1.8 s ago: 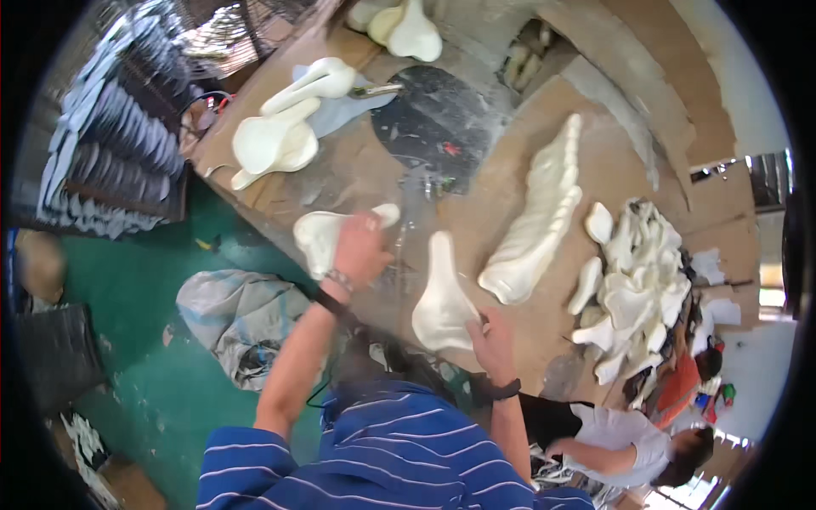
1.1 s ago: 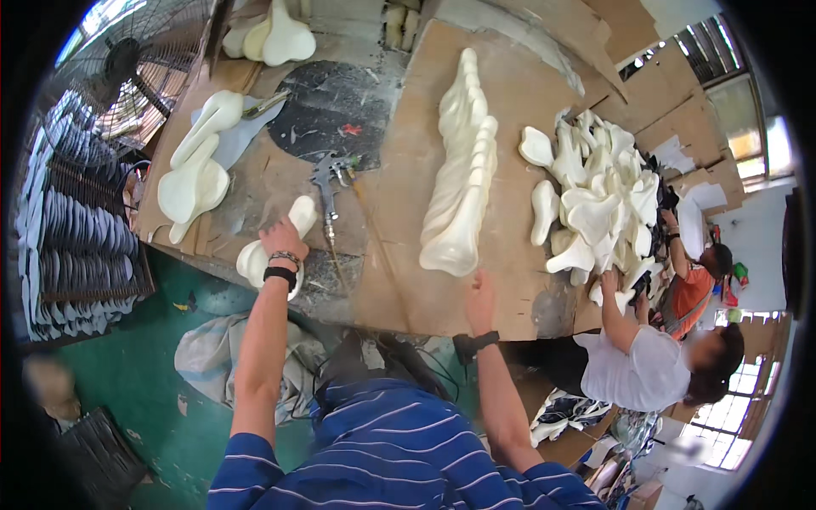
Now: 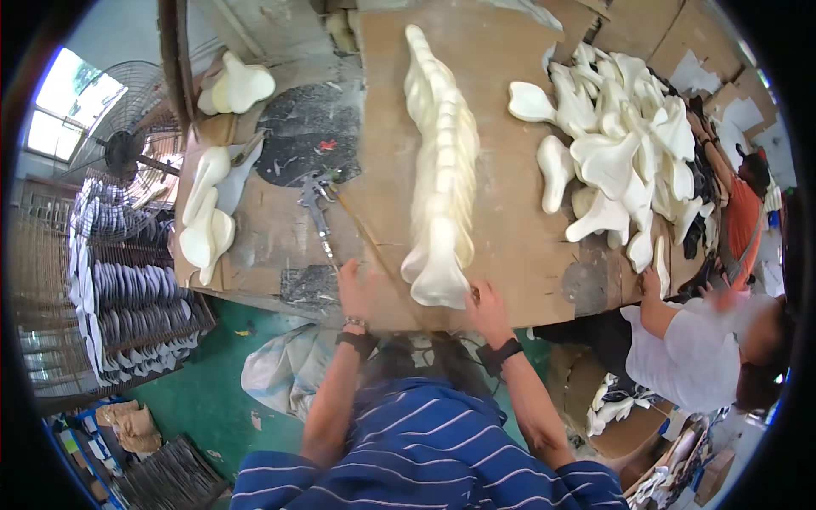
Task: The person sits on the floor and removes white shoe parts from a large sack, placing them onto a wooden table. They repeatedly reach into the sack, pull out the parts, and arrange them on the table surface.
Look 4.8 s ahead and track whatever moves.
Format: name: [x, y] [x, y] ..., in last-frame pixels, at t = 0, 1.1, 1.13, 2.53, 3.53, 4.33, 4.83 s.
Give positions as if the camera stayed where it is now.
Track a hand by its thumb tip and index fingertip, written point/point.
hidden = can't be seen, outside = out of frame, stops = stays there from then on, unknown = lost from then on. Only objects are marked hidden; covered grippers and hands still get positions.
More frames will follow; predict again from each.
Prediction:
white foam saddle pad: [416, 260] [416, 260] [416, 260] [416, 260] [416, 260] [431, 290] [397, 303]
white foam saddle pad: [440, 272] [440, 272] [440, 272] [443, 280] [384, 290] [404, 261] [369, 275]
metal spray gun: [315, 207] [312, 251] [328, 265] [516, 489] [498, 488] [507, 476] [526, 469]
left hand: [375, 270]/[353, 259] [370, 313]/[380, 314] [389, 333]/[396, 332] [416, 285]/[409, 260] [363, 297]/[357, 282] [408, 287]/[387, 262] [375, 311]/[363, 282]
right hand: [466, 297]/[472, 285] [420, 356]/[434, 331] [411, 357]/[427, 328] [502, 497]/[526, 475] [491, 494]/[509, 470] [497, 482]/[520, 456] [509, 471]/[539, 447]

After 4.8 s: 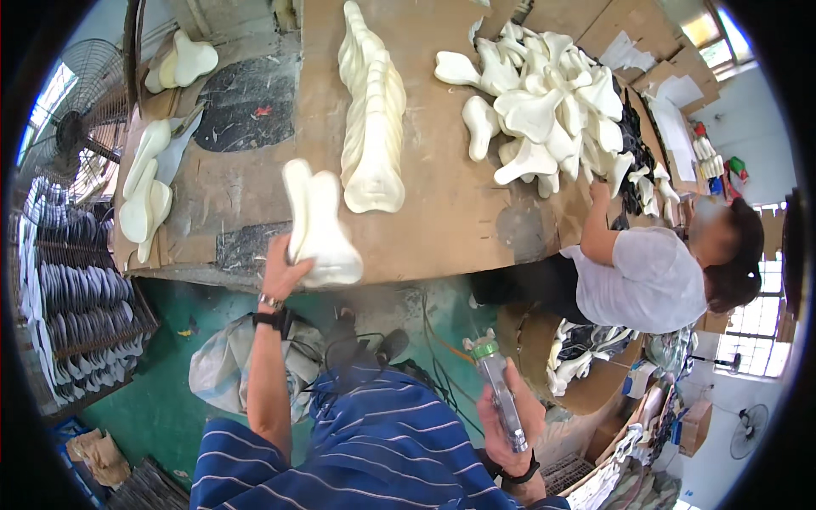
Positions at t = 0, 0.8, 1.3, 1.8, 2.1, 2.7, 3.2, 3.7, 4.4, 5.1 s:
white foam saddle pad: [329, 242] [592, 83] hidden hidden hidden hidden hidden hidden hidden hidden
white foam saddle pad: [300, 214] [536, 60] hidden hidden hidden hidden hidden hidden hidden hidden
metal spray gun: [498, 386] [486, 364] [488, 354] [482, 362] [487, 362] [475, 367] [485, 363] [466, 366] [487, 346] [485, 321]
white foam saddle pad: [375, 180] [375, 180] [375, 180] [375, 180] [375, 180] [375, 180] [375, 180] [369, 166] [367, 157] hidden
left hand: [309, 264]/[296, 237] [565, 130]/[546, 77] [398, 179]/[400, 163] [339, 182]/[337, 165] [345, 184]/[341, 166] [343, 185]/[344, 166] [351, 181]/[347, 165] [347, 181]/[341, 167] [343, 180]/[338, 161] [561, 101]/[562, 63]
right hand: [480, 399]/[506, 361] [469, 375]/[498, 340] [478, 371]/[505, 329] [470, 380]/[491, 333] [461, 381]/[491, 332] [456, 388]/[481, 340] [468, 376]/[496, 335] [457, 385]/[472, 341] [465, 360]/[500, 314] [472, 353]/[513, 291]

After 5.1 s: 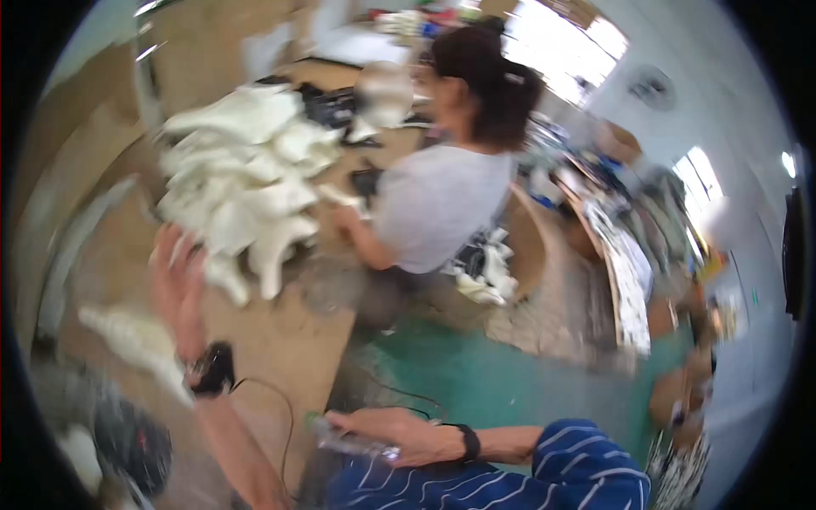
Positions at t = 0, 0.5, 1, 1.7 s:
metal spray gun: [349, 442] [333, 420] [302, 467] [343, 475]
left hand: [197, 263]/[170, 227] [213, 386]/[203, 378] [196, 421]/[189, 412] [206, 437]/[201, 430]
right hand: [375, 455]/[333, 415] [366, 443]/[320, 400] [336, 483]/[290, 450] [366, 483]/[314, 457]

